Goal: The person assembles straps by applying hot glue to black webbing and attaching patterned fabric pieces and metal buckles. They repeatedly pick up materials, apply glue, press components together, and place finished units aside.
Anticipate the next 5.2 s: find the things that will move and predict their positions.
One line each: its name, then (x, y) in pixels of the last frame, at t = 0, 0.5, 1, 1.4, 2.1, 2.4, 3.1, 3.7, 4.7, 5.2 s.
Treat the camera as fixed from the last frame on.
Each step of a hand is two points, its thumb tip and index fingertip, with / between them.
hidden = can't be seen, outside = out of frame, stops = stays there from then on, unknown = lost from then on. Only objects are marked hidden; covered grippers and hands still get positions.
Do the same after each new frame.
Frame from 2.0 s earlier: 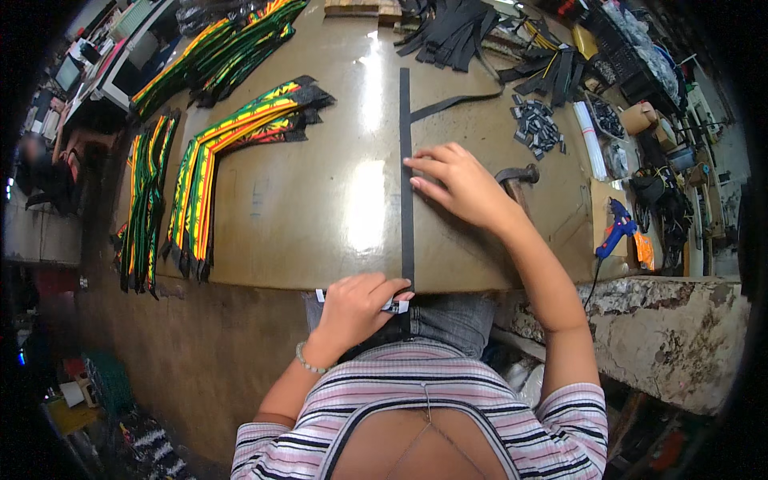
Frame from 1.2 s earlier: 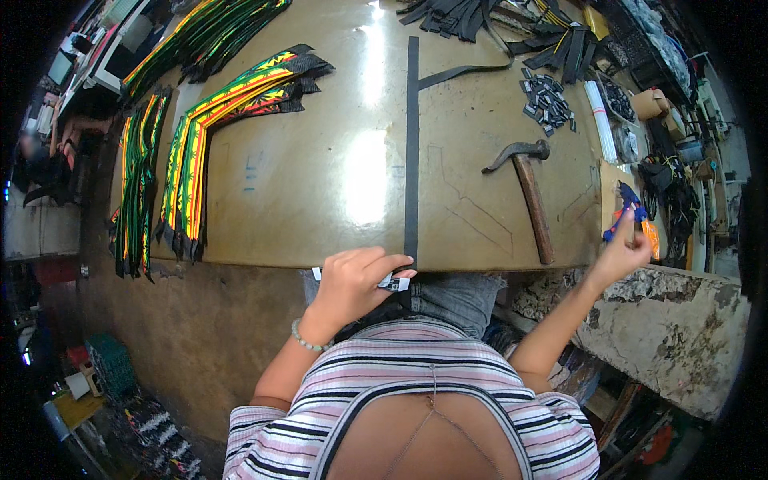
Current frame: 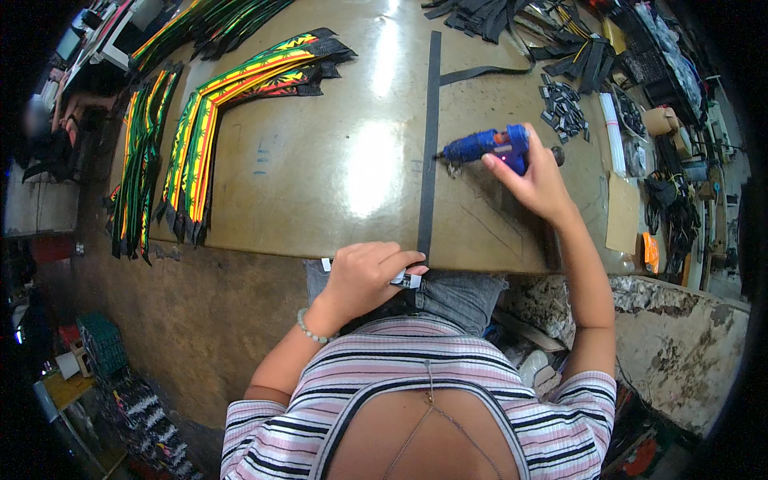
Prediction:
blue hot glue gun: (492, 146) (636, 170) (641, 223) (640, 227) (640, 227) (640, 227) (640, 227) (640, 227) (640, 227) (643, 217)
V-shaped patterned strap: hidden hidden (204, 99) (183, 75) (436, 151) (429, 158) stops
bunch of white printed labels: (403, 279) (401, 278) (188, 112) (157, 100) (395, 146) (395, 154) (407, 170) (398, 173) (380, 167) (394, 173)
right hand: (487, 161)/(504, 134) (626, 181)/(639, 180) (630, 231)/(623, 233) (611, 189)/(610, 178) (450, 158)/(454, 144) (445, 170)/(447, 157) (440, 186)/(436, 153) (429, 188)/(430, 154) unknown

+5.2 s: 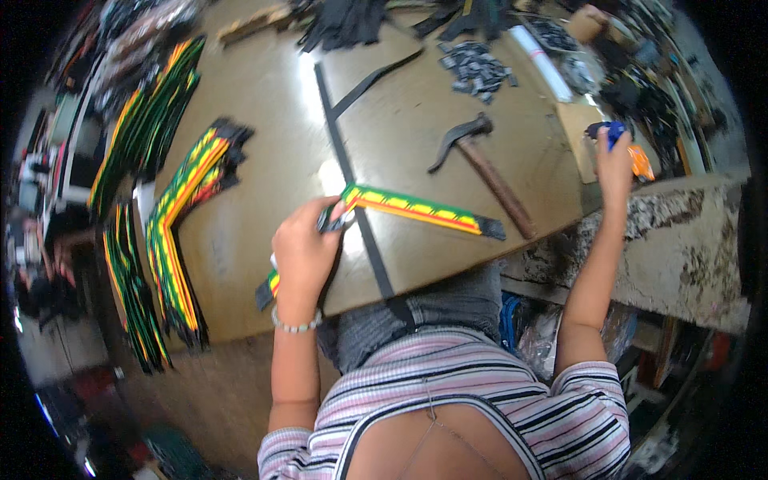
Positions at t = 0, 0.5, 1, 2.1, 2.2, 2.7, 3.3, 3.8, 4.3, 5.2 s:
long black webbing strip: (348, 175) (348, 175) (348, 175) (348, 175) (348, 175) (348, 175) (348, 175) (348, 175) (348, 175) (354, 191)
blue hot glue gun: (610, 133) (403, 153) (398, 164) (611, 146) stops
bunch of white printed labels: (332, 220) (337, 218) (335, 216) (330, 218) (327, 218) (332, 225) (342, 259) (349, 274) (325, 214) (335, 215)
small black folded tag: hidden hidden hidden hidden hidden (508, 85) (378, 231) (384, 254) (353, 208) (357, 206)
left hand: (338, 210)/(333, 201) (347, 206)/(338, 197) (348, 205)/(339, 196) (340, 205)/(331, 199) (339, 206)/(332, 198) (345, 217)/(337, 207) (375, 244)/(369, 237) (381, 260)/(374, 253) (348, 211)/(334, 217) (354, 212)/(344, 198)
right hand: (599, 125)/(612, 139) (407, 172)/(412, 133) (401, 183)/(413, 140) (603, 150)/(612, 163) (559, 113)/(562, 114) (509, 96)/(509, 96) (393, 247)/(390, 233) (390, 252)/(380, 245) (389, 215)/(389, 210) (402, 298)/(374, 282)

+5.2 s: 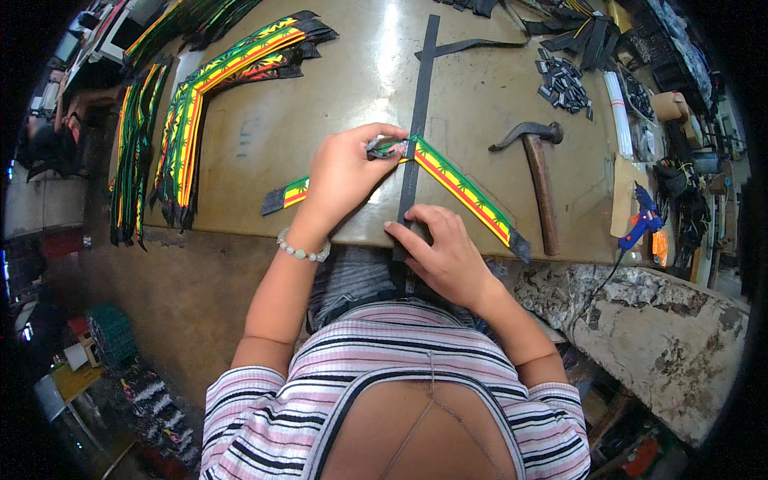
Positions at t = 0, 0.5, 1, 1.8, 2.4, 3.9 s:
wooden-handled hammer: (540, 179) (540, 179) (540, 179) (540, 179) (540, 179) (498, 161)
bunch of white printed labels: (383, 148) (397, 151) (399, 157) (415, 161) (399, 168) (386, 185)
left hand: (404, 153)/(399, 135) (404, 158)/(404, 137) (402, 164)/(406, 141) (411, 174)/(421, 137) (402, 168)/(411, 140) (386, 189)/(382, 155)
right hand: (411, 257)/(394, 228) (431, 154)/(427, 141) (422, 137)/(438, 144) (436, 105)/(460, 102) (443, 192)/(426, 158) (502, 177)/(511, 179)

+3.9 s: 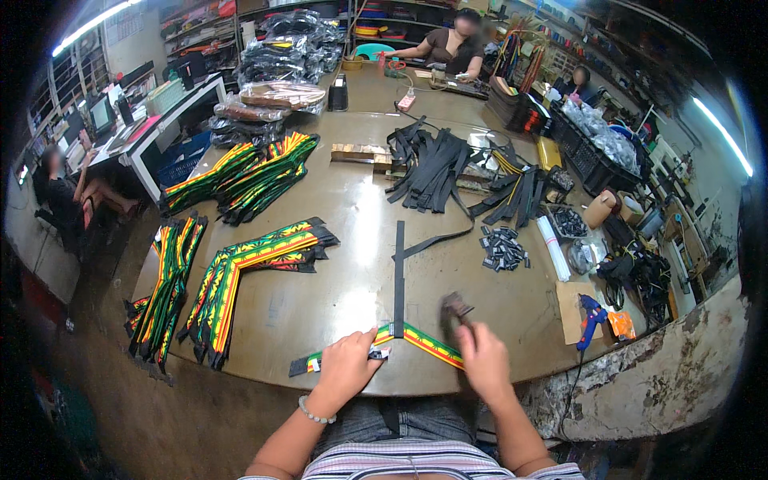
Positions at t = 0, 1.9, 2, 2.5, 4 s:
long black webbing strip: (398, 322) (408, 340) (409, 339) (407, 347) (403, 350)
wooden-handled hammer: (457, 324) (514, 313) stops
bunch of white printed labels: (378, 354) (398, 353) (398, 354) (397, 350) (390, 351)
left hand: (378, 357)/(373, 332) (394, 343)/(404, 328) (392, 345)/(406, 328) (386, 349)/(406, 323) (390, 343)/(405, 327)
right hand: (462, 334)/(471, 334) (416, 360)/(410, 348) (417, 360)/(410, 348) (426, 403)/(410, 394) outside

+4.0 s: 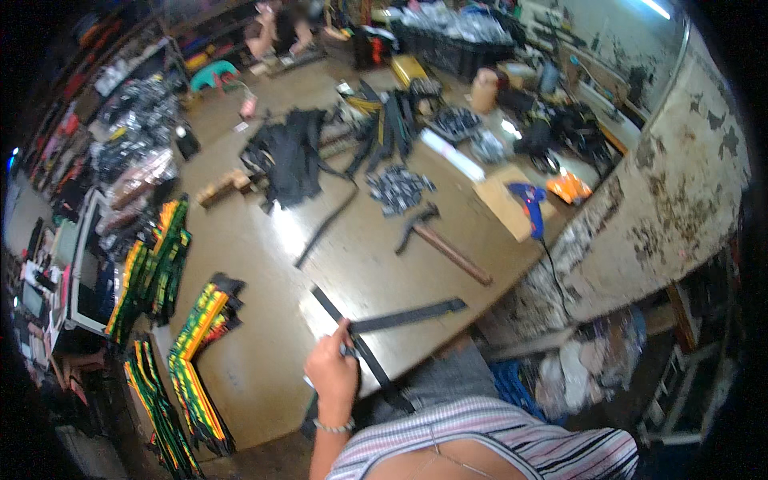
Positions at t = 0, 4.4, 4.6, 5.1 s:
blue hot glue gun: (529, 203) (529, 203) (529, 203) (431, 251)
bunch of white printed labels: (347, 350) (313, 416) (325, 353) (345, 360)
left hand: (343, 343)/(345, 322) (322, 385)/(328, 393) (332, 345)/(326, 339) (348, 341)/(342, 336)
right hand: (521, 406)/(525, 422) (651, 297)/(680, 242) (552, 214)/(566, 208) (442, 252)/(435, 231)

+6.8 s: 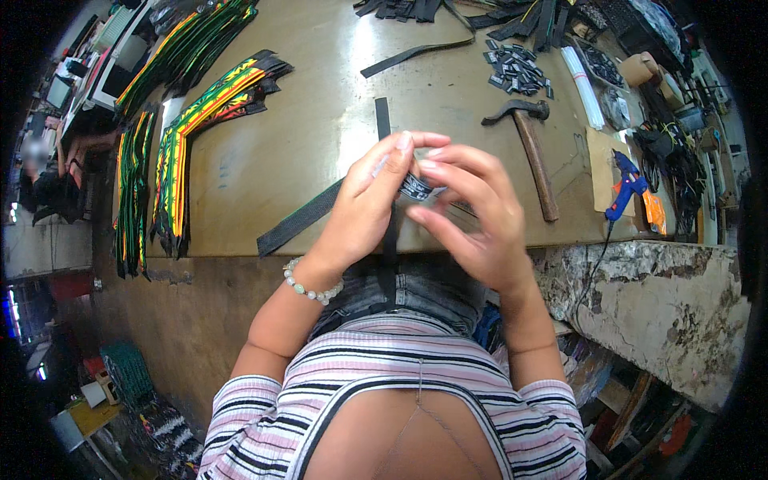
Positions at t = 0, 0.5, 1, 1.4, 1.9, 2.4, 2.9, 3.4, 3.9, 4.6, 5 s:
long black webbing strip: (391, 222) (391, 222) (391, 222) (391, 222) (391, 222) (391, 222) (391, 222) (390, 178) (396, 131) (385, 148) (385, 148)
V-shaped patterned strap: (390, 172) (390, 172) (390, 172) (390, 172) (390, 172) (390, 172) (390, 172) (384, 153) (393, 165) (385, 188) (382, 183)
wooden-handled hammer: (532, 152) (532, 152) (532, 152) (532, 152) (532, 152) (532, 152) (532, 152) (532, 152) (532, 152) (535, 141) (421, 168)
bunch of white printed labels: (412, 186) (337, 182) (367, 180) (359, 183) (355, 188) (359, 166) (351, 197) (359, 173) (368, 169) (355, 156) (342, 161)
single white printed label: hidden (411, 163) (419, 182) (412, 167) (403, 177) (392, 165) (391, 164) (395, 160) (393, 168) (386, 188) (386, 188)
left hand: (400, 130)/(441, 139) (383, 168)/(391, 164) (409, 177)/(413, 176) (404, 174)/(405, 170) (393, 182)/(388, 184) (382, 165)/(367, 165) (372, 194)/(365, 181) (380, 173)/(370, 163) (388, 170)/(371, 158) (377, 183)/(380, 165) (337, 164)/(343, 150)
right hand: (425, 213)/(426, 170) (443, 168)/(445, 144) (429, 166)/(429, 139) (418, 176)/(412, 158) (410, 177)/(405, 174) (399, 169)/(414, 176) (397, 169)/(414, 177) (399, 171)/(415, 175) (396, 126)/(390, 121) (542, 147)/(565, 148) (437, 197)/(450, 198)

